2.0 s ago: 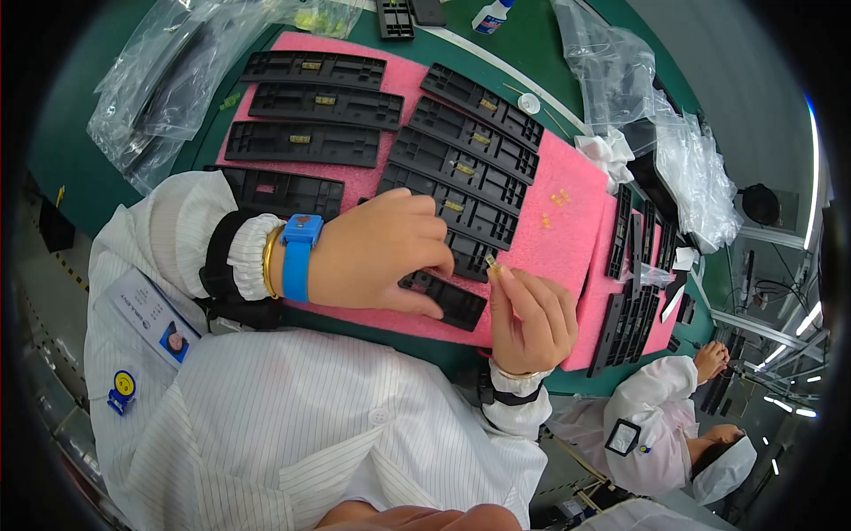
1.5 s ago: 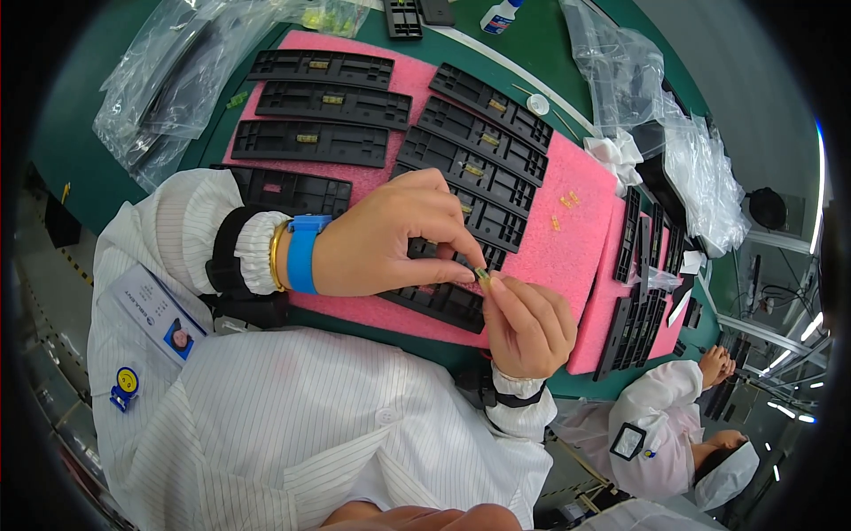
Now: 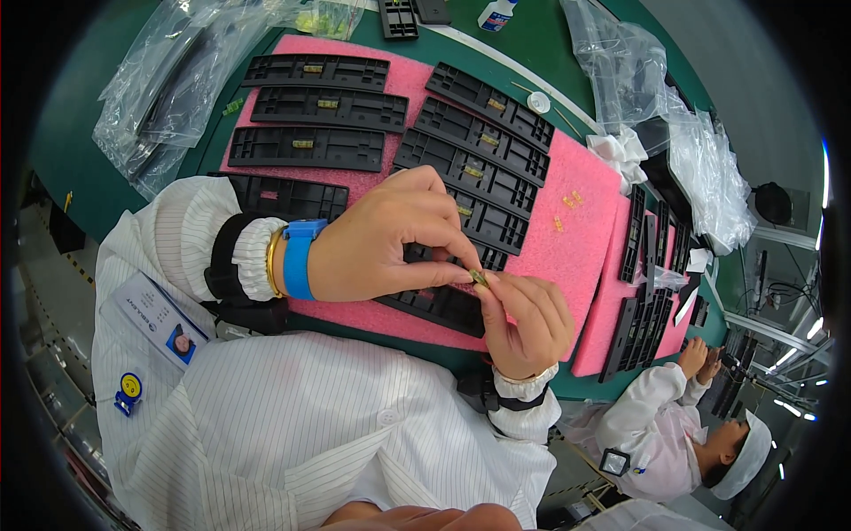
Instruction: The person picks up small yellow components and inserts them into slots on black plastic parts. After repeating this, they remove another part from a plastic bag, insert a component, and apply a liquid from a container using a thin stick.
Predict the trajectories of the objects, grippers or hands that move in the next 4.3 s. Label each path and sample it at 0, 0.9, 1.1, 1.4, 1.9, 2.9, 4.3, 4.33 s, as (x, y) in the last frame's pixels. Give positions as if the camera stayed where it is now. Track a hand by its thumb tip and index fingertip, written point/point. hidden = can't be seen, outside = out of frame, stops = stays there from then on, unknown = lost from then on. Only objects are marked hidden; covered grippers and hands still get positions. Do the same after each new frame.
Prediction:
right hand: (476, 286)/(493, 274) (481, 284)/(493, 276) (481, 284)/(492, 276) (480, 285)/(492, 275) (486, 277)/(500, 268) (440, 309)/(444, 295) (449, 303)/(459, 310) (446, 303)/(457, 310)

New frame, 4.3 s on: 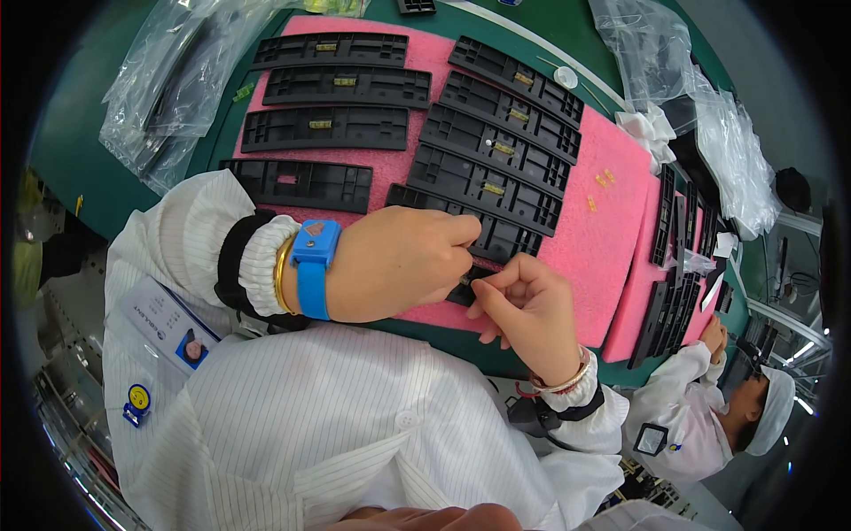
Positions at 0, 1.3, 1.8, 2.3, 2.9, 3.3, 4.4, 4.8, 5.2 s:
left hand: (436, 287)/(433, 277) (474, 283)/(471, 265) (489, 256)/(480, 245) (441, 286)/(448, 278) (441, 291)/(449, 281) (438, 301)/(442, 288) (442, 296)/(442, 288) stops
right hand: (477, 287)/(489, 295) (489, 272)/(493, 280) (496, 254)/(504, 258) (455, 269)/(477, 278) (462, 289)/(475, 290) (475, 293)/(485, 291) stops

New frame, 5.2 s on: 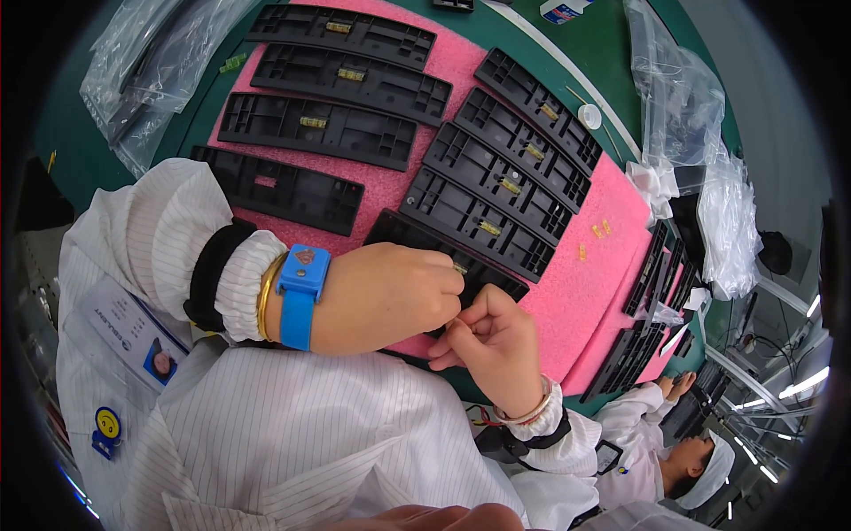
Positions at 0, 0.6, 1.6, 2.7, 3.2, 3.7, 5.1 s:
black plastic slotted part: (437, 332) (434, 326) (436, 325) (437, 321) (435, 323) (438, 319) (438, 314)
left hand: (417, 325)/(417, 318) (418, 321)/(418, 314) (423, 319)/(424, 313) (420, 316)/(417, 309) (436, 316)/(430, 307) (436, 310)/(427, 301) (434, 298)/(429, 293)
right hand: (448, 322)/(459, 326) (446, 318)/(461, 321) (450, 310)/(464, 314) (453, 308)/(464, 314) (456, 303)/(465, 307) (459, 296)/(471, 302) (461, 295)/(468, 300)

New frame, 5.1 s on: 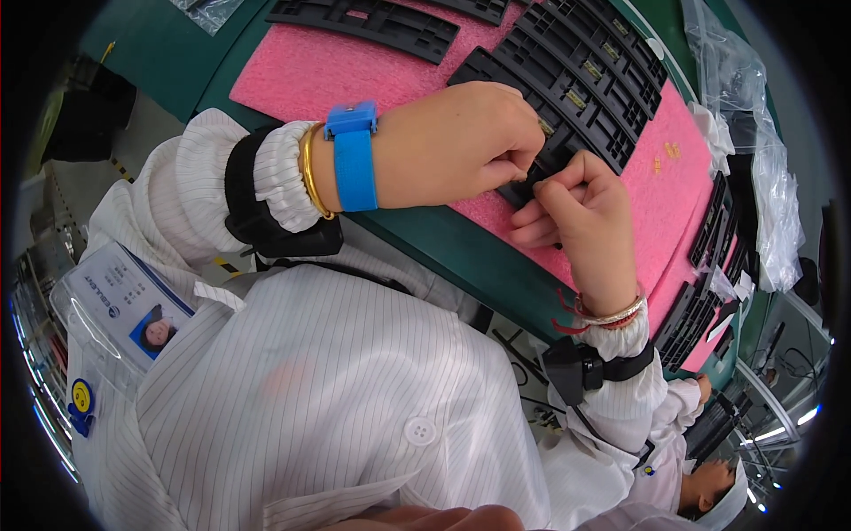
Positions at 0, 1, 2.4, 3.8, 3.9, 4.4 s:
black plastic slotted part: (516, 192) (514, 201) (517, 208) (512, 210) stops
left hand: (512, 173)/(508, 164) (493, 191)/(505, 178) (475, 205)/(478, 189) stops
right hand: (540, 179)/(547, 188) (535, 194)/(539, 203) (522, 224)/(518, 214) (511, 228)/(510, 225) stops

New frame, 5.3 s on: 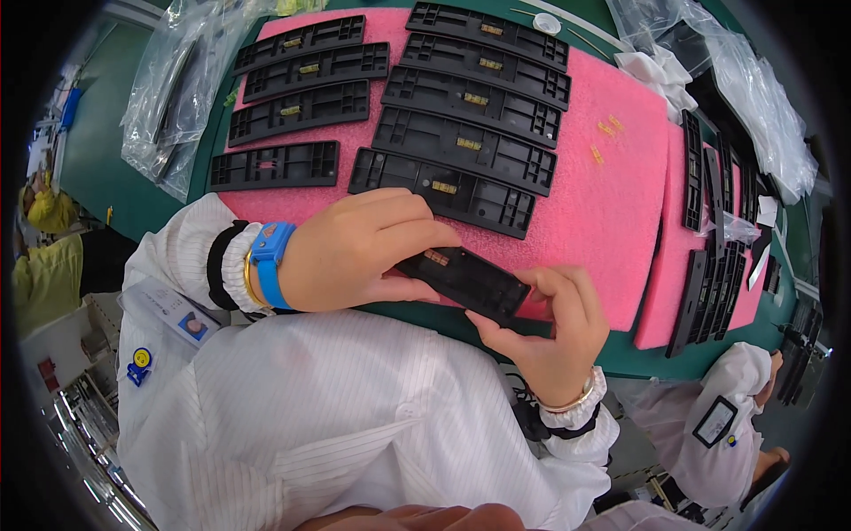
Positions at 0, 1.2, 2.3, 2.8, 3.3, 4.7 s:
small yellow level vial: (436, 258) (509, 199) (498, 176) (495, 160) (485, 153) hidden
black plastic slotted part: (439, 263) (491, 193) (471, 158) (471, 139) (469, 131) (458, 262)
left hand: (419, 292)/(453, 244) (429, 199)/(464, 153) (397, 175)/(376, 48) (386, 153)/(360, 40) (387, 141)/(355, 26) (420, 285)/(433, 258)
right hand: (485, 308)/(526, 276) (592, 160)/(581, 191) (582, 179)/(568, 201) (571, 187)/(553, 200) (537, 201)/(514, 197) (612, 174)/(618, 148)

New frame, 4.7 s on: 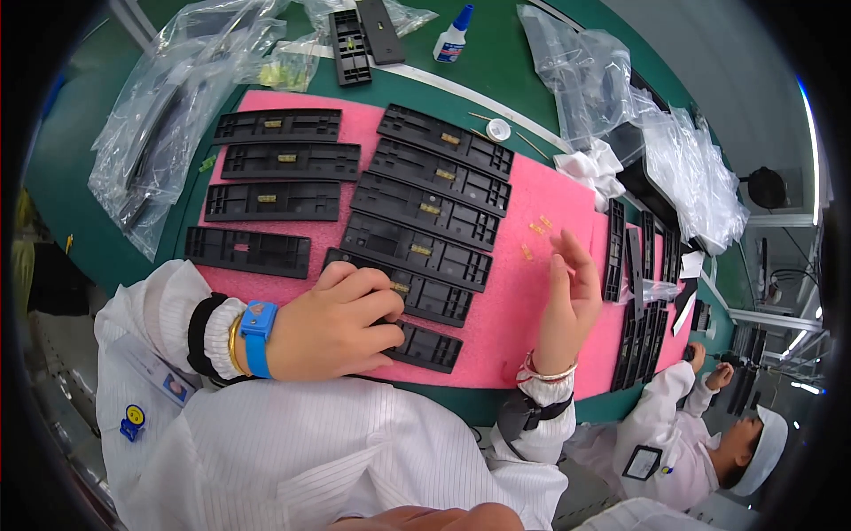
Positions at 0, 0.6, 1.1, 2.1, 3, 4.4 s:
black plastic slotted part: (406, 341) (410, 333) (380, 337) stops
black part in clear plastic sleeve: (162, 122) (162, 122) (162, 122) (187, 134) (404, 265) (408, 315)
left hand: (375, 362)/(389, 342) (393, 355)/(421, 331) (163, 172)/(152, 144) (162, 187)/(152, 161) (357, 317)/(370, 256) (331, 325)/(326, 301)
right hand: (541, 267)/(549, 244) (529, 260)/(565, 219) (539, 247)/(565, 212) (548, 247)/(561, 218) (519, 276)/(504, 229) (510, 328)/(510, 315)

